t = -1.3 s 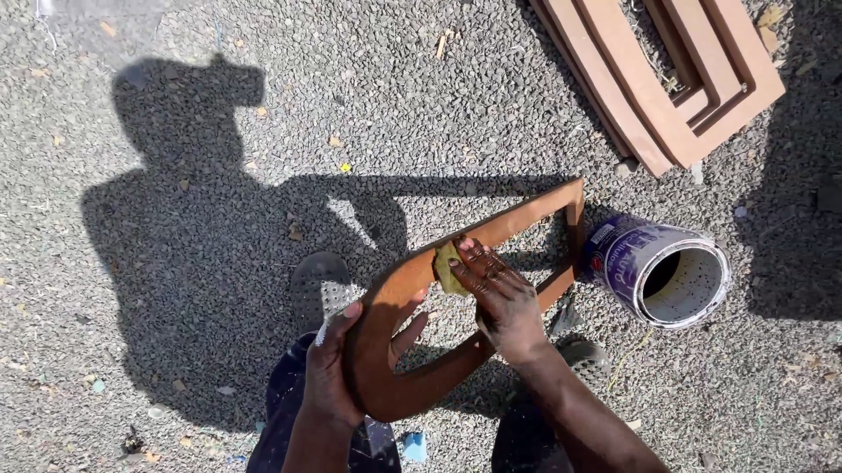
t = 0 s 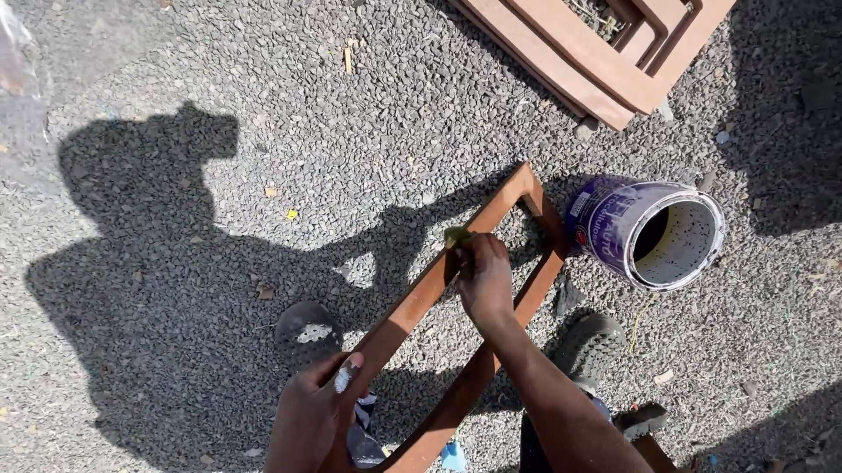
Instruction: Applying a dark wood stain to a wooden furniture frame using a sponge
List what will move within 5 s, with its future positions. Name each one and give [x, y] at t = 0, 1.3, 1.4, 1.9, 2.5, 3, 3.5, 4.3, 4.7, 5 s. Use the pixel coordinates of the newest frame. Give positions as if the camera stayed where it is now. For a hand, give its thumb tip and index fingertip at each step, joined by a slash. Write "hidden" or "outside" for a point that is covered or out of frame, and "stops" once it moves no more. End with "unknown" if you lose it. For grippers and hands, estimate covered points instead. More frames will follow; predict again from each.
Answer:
brown wooden frame with a curved end: [418, 301] [421, 273] [423, 273] [432, 271] [479, 322] [458, 321] [436, 322] [455, 324] [455, 328] [441, 331]
stained yellow sponge: [458, 242] [499, 192] [529, 162] [530, 186] [517, 254] [651, 228] [648, 223] [644, 216] [665, 225] [689, 234]
left hand: [358, 357]/[358, 356] [394, 299]/[382, 307] [394, 295]/[380, 304] [399, 294]/[384, 303] [473, 327]/[478, 355] [588, 401]/[564, 376] [569, 381]/[558, 373] [543, 349]/[553, 340] [557, 359]/[568, 350] [540, 354]/[570, 364]
right hand: [470, 264]/[465, 247] [514, 206]/[508, 187] [534, 183]/[529, 168] [541, 200]/[538, 180] [526, 254]/[525, 254] [655, 236]/[654, 226] [609, 231]/[616, 239] [640, 244]/[643, 234] [637, 229]/[631, 220] [680, 250]/[669, 228]

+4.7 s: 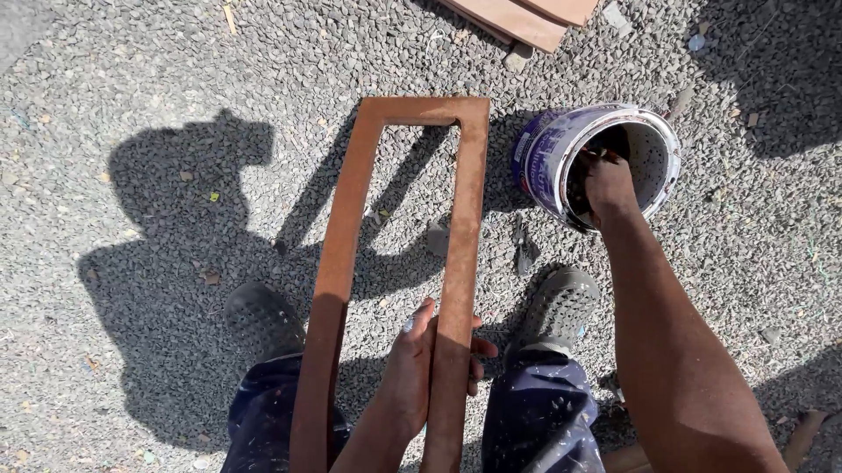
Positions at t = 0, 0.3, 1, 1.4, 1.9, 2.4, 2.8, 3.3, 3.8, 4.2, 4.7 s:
brown wooden frame with a curved end: [330, 296] [320, 299] [306, 277] [317, 271] [317, 260] [317, 263] [316, 283] [330, 296] [344, 313] [343, 335] [309, 368]
stained yellow sponge: [617, 160] [625, 165] [440, 280] [465, 154] [452, 149] [451, 147] [413, 396] [447, 312] [469, 340] [476, 350] [497, 349]
left hand: [444, 321]/[472, 310] [433, 317]/[474, 325] [417, 311]/[440, 358] [425, 315]/[441, 358] [429, 323]/[437, 355] [420, 319]/[434, 355] [400, 308]/[452, 334] [421, 316]/[452, 322] [467, 314]/[459, 323] [376, 374]/[351, 350] outside
right hand: [588, 168]/[584, 159] [615, 186]/[604, 161] [484, 322]/[463, 285] [476, 168]/[471, 157] [462, 166]/[451, 142] [466, 166]/[461, 144] [427, 391]/[422, 385] [448, 348]/[455, 324] [468, 349]/[472, 329] [474, 356]/[472, 343] [504, 356]/[502, 325]

